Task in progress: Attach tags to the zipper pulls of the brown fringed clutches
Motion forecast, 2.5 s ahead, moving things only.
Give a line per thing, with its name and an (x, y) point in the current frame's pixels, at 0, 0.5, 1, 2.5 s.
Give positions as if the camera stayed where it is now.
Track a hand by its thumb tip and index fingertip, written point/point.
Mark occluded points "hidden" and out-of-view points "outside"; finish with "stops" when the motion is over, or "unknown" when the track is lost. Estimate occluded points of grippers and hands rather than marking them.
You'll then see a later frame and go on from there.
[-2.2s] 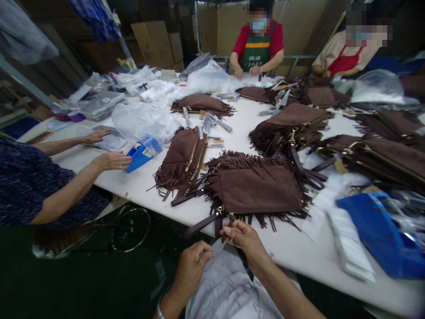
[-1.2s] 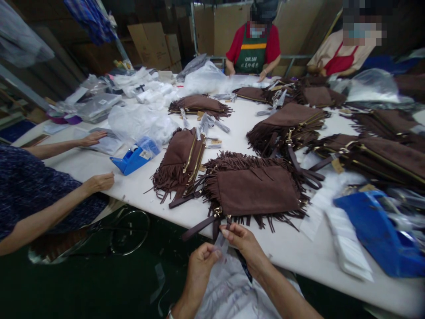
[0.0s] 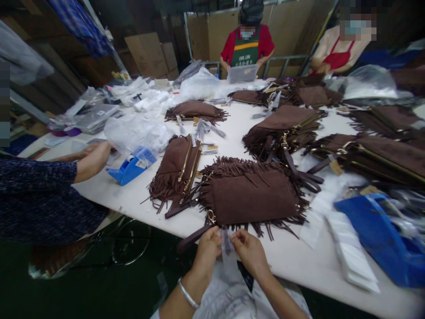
left hand: (223, 233)/(221, 229) (224, 217)/(225, 222) stops
right hand: (232, 237)/(235, 246) (233, 236)/(235, 246) (232, 238)/(232, 241) (232, 234)/(228, 235)

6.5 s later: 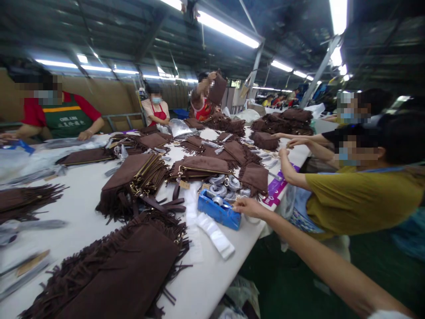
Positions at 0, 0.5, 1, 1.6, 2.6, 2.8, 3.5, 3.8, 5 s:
brown fringed clutch: (120, 279) (120, 279) (118, 287) (113, 299) (116, 294) (116, 292) (118, 293) (118, 293) (117, 300)
piece of clear tape: (232, 206) (242, 210) (229, 236) outside hidden hidden hidden hidden hidden
right hand: (233, 208)/(237, 211) (243, 210)/(245, 214) (220, 247)/(219, 246) outside outside outside outside outside outside

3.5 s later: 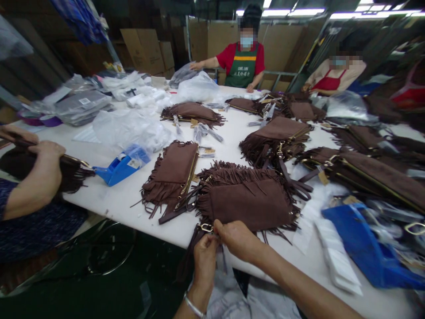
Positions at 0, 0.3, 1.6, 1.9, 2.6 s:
small clear plastic sleeve: (222, 255) (223, 256) (226, 255) (229, 256) (233, 258)
right hand: (226, 237)/(218, 232) (230, 239)/(223, 233) (229, 252)/(222, 244) (229, 250)/(225, 243) (231, 254)/(229, 247)

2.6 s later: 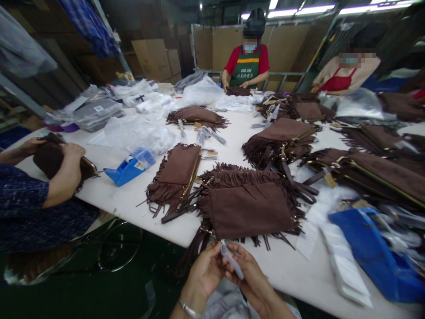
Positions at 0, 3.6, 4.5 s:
small clear plastic sleeve: (230, 259) (218, 242) (218, 242)
long clear plastic sleeve: hidden (323, 237) (195, 304)
left hand: (222, 244)/(222, 245) (223, 239)/(220, 220) unknown
right hand: (229, 254)/(228, 248) (315, 259)/(310, 264) (202, 280)/(211, 291)

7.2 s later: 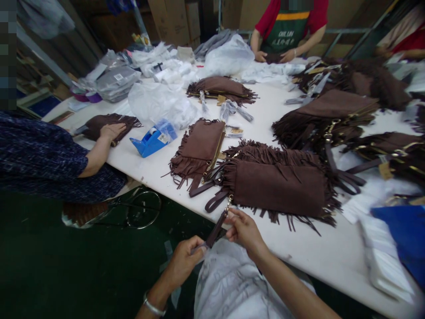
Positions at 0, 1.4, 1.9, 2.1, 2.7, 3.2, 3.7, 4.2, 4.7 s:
long clear plastic sleeve: (201, 251) (222, 227) (224, 218) (224, 218) (228, 211) (229, 210) (231, 211) (228, 218) (225, 232)
left hand: (205, 248)/(206, 253) (222, 212)/(226, 212) (223, 208)/(226, 211) (223, 208)/(226, 209) (229, 206)/(232, 202) (233, 211)/(231, 197) (229, 208)/(230, 192) (224, 209)/(225, 200) (232, 213)/(229, 215)
right hand: (228, 214)/(228, 211) (230, 208)/(227, 218) (241, 205)/(234, 200) (236, 205)/(233, 204) (237, 201)/(233, 203) (238, 201)/(232, 201) (240, 209)/(231, 200) (236, 205)/(233, 207) (237, 205)/(232, 205)

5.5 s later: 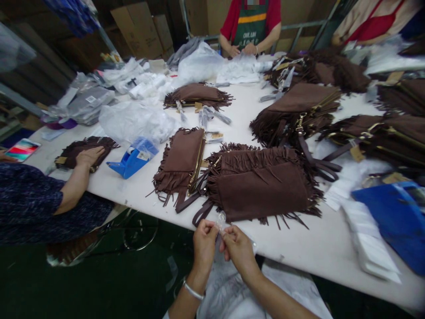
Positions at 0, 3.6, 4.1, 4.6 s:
long clear plastic sleeve: (219, 237) hidden (212, 259) (212, 256)
piece of clear tape: hidden hidden (224, 239) (213, 236)

